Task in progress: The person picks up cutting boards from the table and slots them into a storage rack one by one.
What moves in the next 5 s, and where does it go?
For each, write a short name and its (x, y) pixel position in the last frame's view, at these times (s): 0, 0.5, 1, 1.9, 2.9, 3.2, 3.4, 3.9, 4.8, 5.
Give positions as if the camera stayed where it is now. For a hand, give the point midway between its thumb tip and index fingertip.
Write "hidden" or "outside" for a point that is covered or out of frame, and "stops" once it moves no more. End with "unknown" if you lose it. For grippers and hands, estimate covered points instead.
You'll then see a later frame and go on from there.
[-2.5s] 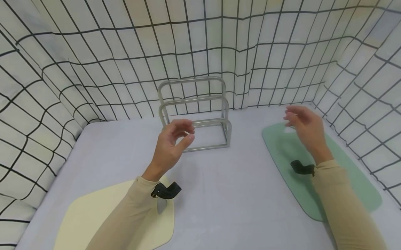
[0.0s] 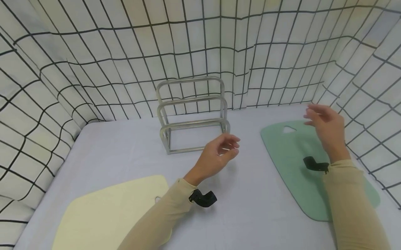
left hand: (231, 146) (233, 147) (237, 147) (241, 147) (247, 145) (250, 145) (253, 146) (257, 145) (260, 143) (261, 142)
right hand: (299, 110) (302, 110) (306, 112) (310, 117) (315, 120) (315, 123) (316, 124) (321, 124) (323, 130) (321, 132)

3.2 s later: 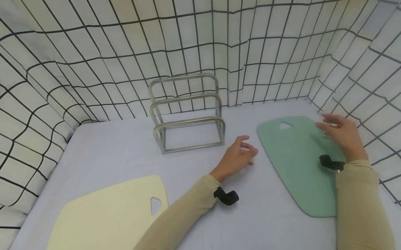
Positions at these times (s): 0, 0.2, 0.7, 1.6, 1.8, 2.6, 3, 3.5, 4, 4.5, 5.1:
left hand: (246, 143) (248, 144) (252, 143) (256, 140) (257, 140) (254, 141) (256, 143) (259, 147) (261, 146) (259, 144) (254, 146)
right hand: (311, 119) (312, 120) (317, 120) (319, 126) (318, 128) (315, 127) unknown

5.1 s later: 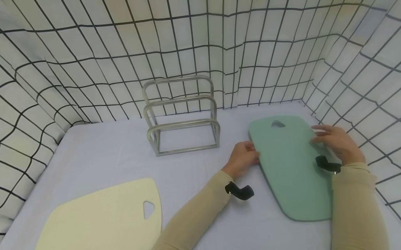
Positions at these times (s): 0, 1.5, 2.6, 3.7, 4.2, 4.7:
green cutting board: (296, 162) (289, 164) (287, 163) stops
left hand: (249, 148) (243, 147) (241, 144) (238, 146) stops

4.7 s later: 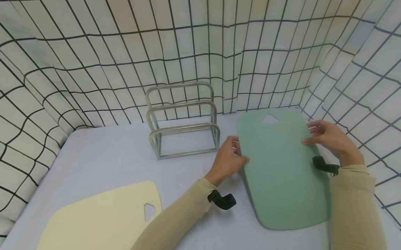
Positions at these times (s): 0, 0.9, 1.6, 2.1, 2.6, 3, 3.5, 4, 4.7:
green cutting board: (283, 165) (283, 162) (280, 162) (277, 162) (274, 162) (272, 161) (269, 161) (267, 161) (265, 160)
left hand: (237, 148) (236, 145) (233, 145) (230, 147) (227, 147) (225, 147) (221, 147) (219, 147) (217, 147)
right hand: (296, 132) (297, 130) (295, 128) (292, 128) (290, 126) (289, 126) (287, 126) stops

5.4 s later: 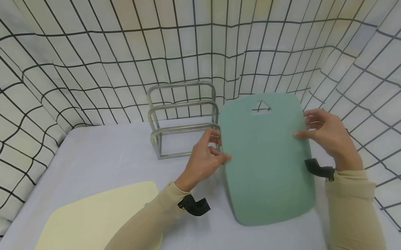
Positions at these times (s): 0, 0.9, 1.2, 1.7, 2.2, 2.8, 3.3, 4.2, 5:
green cutting board: (266, 159) (265, 157) (264, 155) (264, 155) (263, 154) (259, 153) (255, 152) (250, 151) (246, 151)
left hand: (219, 146) (217, 145) (216, 143) (215, 143) (214, 141) (209, 142) (206, 140) (200, 142) (194, 142)
right hand: (289, 123) (289, 122) (289, 122) (290, 121) (289, 121) (286, 120) (284, 120) (280, 120) (278, 120)

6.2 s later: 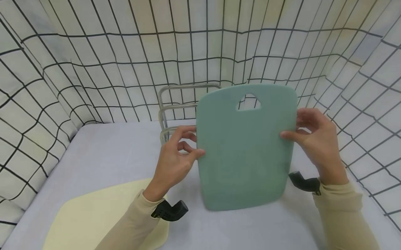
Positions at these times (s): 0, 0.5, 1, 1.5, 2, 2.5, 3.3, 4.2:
green cutting board: (246, 149) (244, 147) (242, 145) (242, 144) (241, 142) (238, 142) (226, 140) (218, 138)
left hand: (194, 141) (191, 140) (189, 139) (188, 138) (188, 137) (184, 137) (170, 137) (163, 136)
right hand: (278, 123) (277, 123) (276, 123) (276, 123) (277, 122) (274, 122) (262, 121) (254, 119)

